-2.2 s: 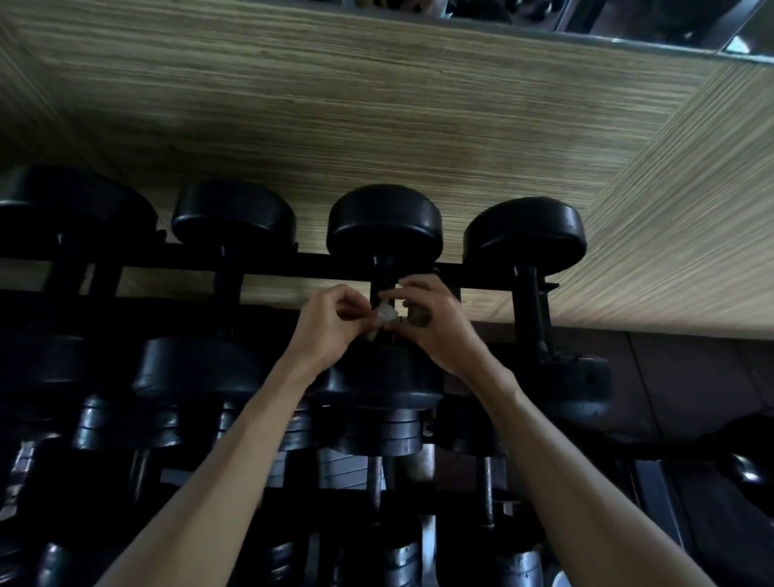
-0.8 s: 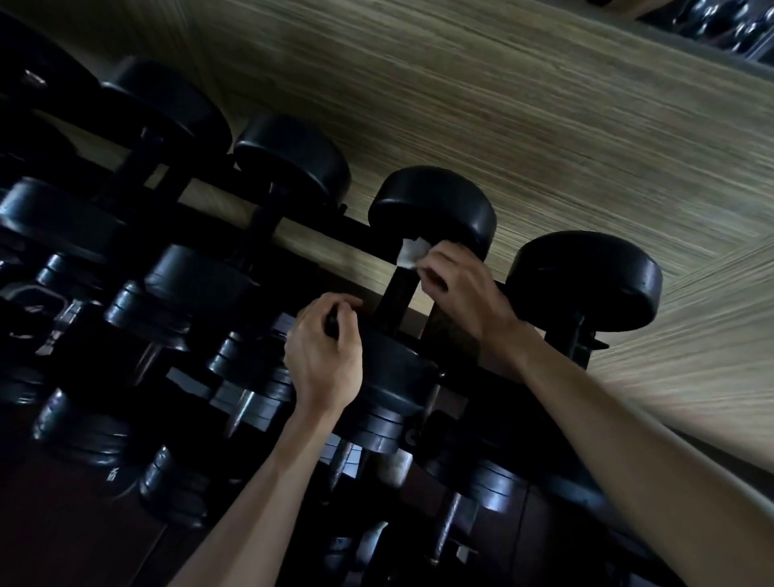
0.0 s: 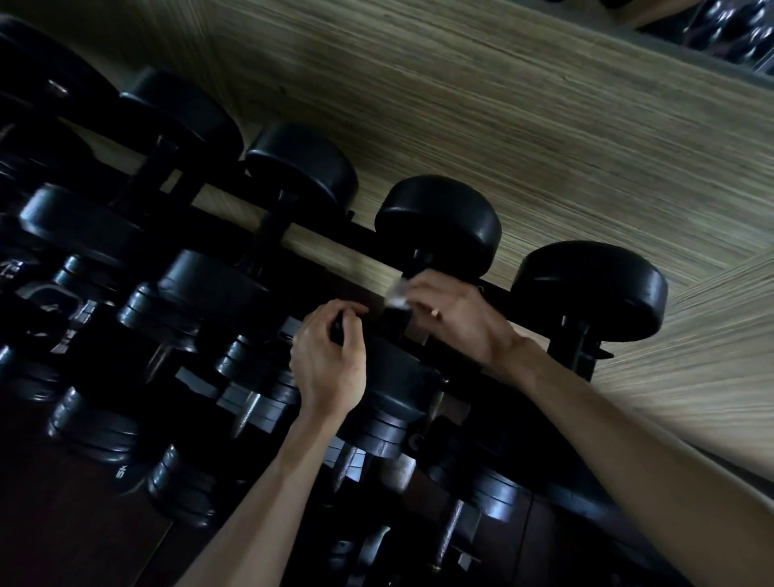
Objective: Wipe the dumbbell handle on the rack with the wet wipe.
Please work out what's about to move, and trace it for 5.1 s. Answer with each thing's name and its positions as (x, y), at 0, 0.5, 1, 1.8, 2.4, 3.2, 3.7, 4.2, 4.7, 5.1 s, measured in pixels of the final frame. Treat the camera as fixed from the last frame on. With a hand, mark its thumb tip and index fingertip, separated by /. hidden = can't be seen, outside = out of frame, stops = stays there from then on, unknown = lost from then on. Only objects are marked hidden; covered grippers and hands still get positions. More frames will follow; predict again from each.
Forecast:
white wet wipe: (398, 295) (400, 309) (272, 295) (279, 262) (287, 235) (288, 258) (290, 241) (290, 230) (285, 230) (284, 240)
left hand: (347, 312)/(368, 311) (356, 309)/(366, 302) (254, 278)/(265, 269) (206, 244)/(227, 251) (214, 244)/(229, 250) (216, 243)/(230, 253) stops
right hand: (416, 305)/(402, 296) (407, 309)/(400, 302) (286, 288)/(281, 285) (275, 246)/(287, 253) (288, 217)/(281, 246) (289, 247)/(288, 246) (294, 245)/(288, 240) (296, 223)/(283, 221) (289, 214)/(273, 228) (289, 227)/(275, 238)

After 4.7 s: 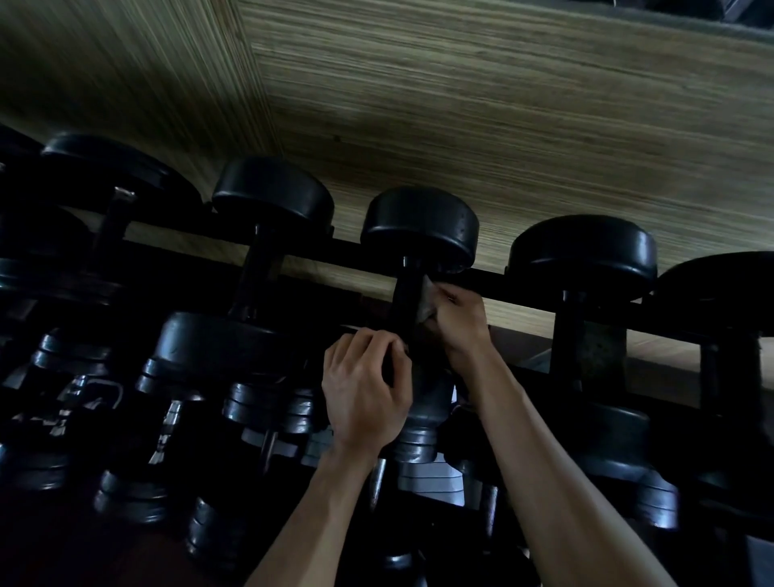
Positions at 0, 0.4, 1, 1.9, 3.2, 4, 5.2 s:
white wet wipe: (427, 300) (426, 310) (421, 320) (419, 334) (421, 335) (413, 325) (386, 287)
left hand: (395, 344)/(401, 351) (395, 343)/(400, 350) (395, 343)/(401, 350) (394, 344)/(400, 350) (394, 344)/(400, 350) (409, 308)/(411, 298) (380, 282)/(400, 281)
right hand: (424, 282)/(418, 301) (426, 295)/(418, 310) (423, 310)/(408, 318) (417, 331)/(409, 341) (419, 321)/(411, 341) (417, 315)/(415, 303) (433, 329)/(414, 333)

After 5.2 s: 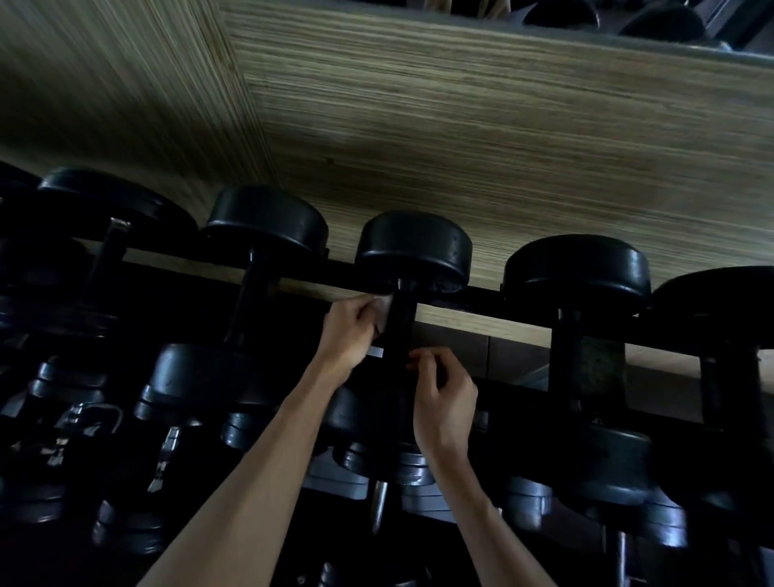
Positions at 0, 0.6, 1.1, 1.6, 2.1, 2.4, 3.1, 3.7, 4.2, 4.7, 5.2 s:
white wet wipe: (381, 311) (379, 324) (377, 342) (378, 351) (382, 352) (404, 354) (396, 310) (399, 318) (402, 339) (388, 349) (398, 372)
left hand: (375, 306)/(395, 305) (371, 322)/(388, 335) (373, 338)/(384, 352) (373, 336)/(386, 350) (383, 344)/(389, 353) (392, 347)/(397, 348) (354, 359)/(369, 361) (355, 359)/(370, 363) (356, 366)/(373, 369) (353, 365)/(369, 374) (353, 367)/(370, 377)
right hand: (429, 354)/(410, 359) (431, 358)/(410, 361) (432, 359)/(411, 363) (417, 363)/(406, 370) (417, 365)/(410, 354) (399, 359)/(401, 347) (404, 322)/(396, 319) (401, 336)/(395, 326) (417, 356)/(406, 342) (402, 360)/(385, 357) (415, 374)/(403, 368)

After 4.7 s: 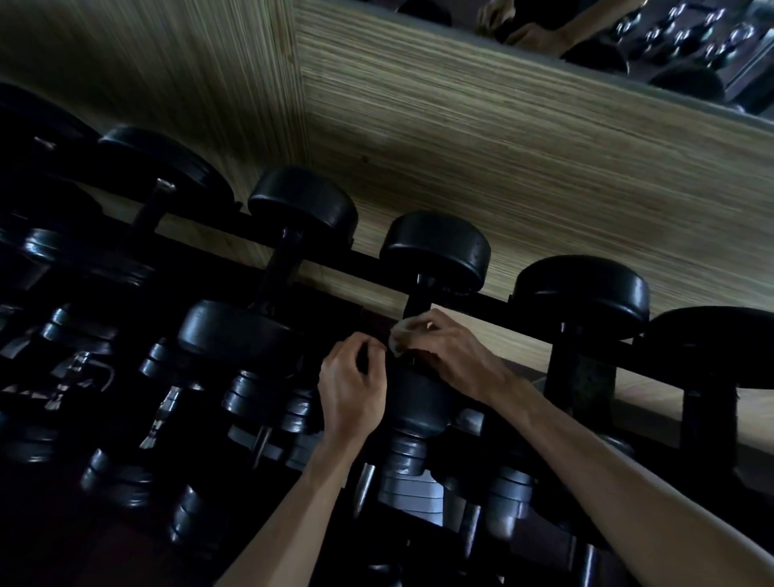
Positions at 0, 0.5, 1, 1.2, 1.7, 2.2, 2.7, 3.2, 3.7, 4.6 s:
white wet wipe: (403, 335) (410, 356) (396, 339) (411, 358) (421, 345) (406, 341) (251, 356) (258, 301) (289, 258) (288, 245)
left hand: (372, 343)/(384, 353) (371, 345)/(384, 357) (369, 344)/(383, 359) (370, 344)/(384, 359) (369, 344)/(384, 355) (385, 336)/(393, 325) (244, 342)/(256, 342) (227, 295)/(232, 290) (225, 283)/(241, 288) (230, 292)/(238, 298)
right hand: (415, 347)/(398, 343) (426, 360)/(415, 354) (406, 346)/(399, 341) (413, 363)/(411, 359) (409, 337)/(410, 342) (407, 325)/(399, 322) (241, 363)/(249, 339) (266, 294)/(262, 297) (294, 266)/(286, 277) (293, 251)/(282, 270)

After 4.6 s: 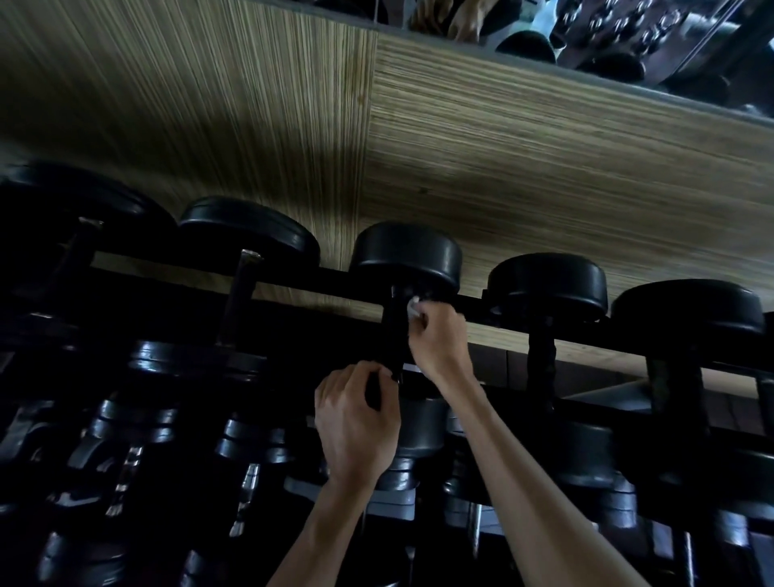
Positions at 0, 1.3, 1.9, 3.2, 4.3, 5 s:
white wet wipe: (414, 307) (419, 349) (417, 316) (414, 364) (396, 377) (388, 366)
left hand: (383, 375)/(389, 379) (381, 374)/(388, 382) (382, 372)/(389, 384) (382, 374)/(388, 384) (370, 378)/(373, 377) (368, 378)/(374, 380)
right hand: (419, 313)/(414, 336) (422, 342)/(413, 360) (415, 319)/(406, 330) (406, 351)/(397, 369) (405, 375)/(391, 382) (387, 371)/(375, 370)

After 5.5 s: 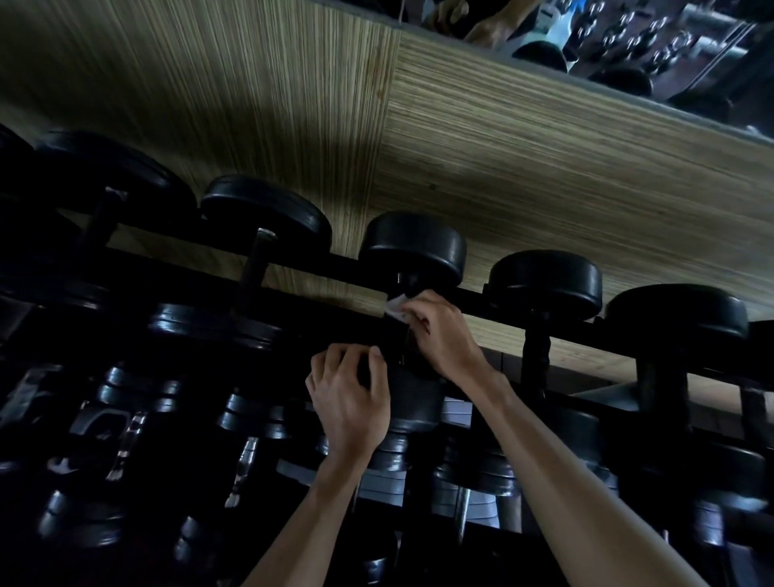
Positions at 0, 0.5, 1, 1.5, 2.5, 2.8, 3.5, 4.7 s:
white wet wipe: (397, 307) (414, 276) (393, 334) (373, 307) (383, 300) (383, 300) (384, 300) (379, 324)
left hand: (372, 351)/(378, 358) (373, 352)/(379, 359) (380, 348)/(377, 337) (370, 314)/(367, 309) (384, 299)/(401, 308) (389, 277)/(398, 288) (386, 296)/(389, 314) (379, 314)/(385, 331)
right hand: (411, 313)/(399, 306) (428, 274)/(419, 269) (405, 338)/(392, 331) (419, 347)/(409, 334) (425, 356)/(406, 351) (417, 356)/(400, 358) (414, 358)/(402, 369) (415, 358)/(404, 370)

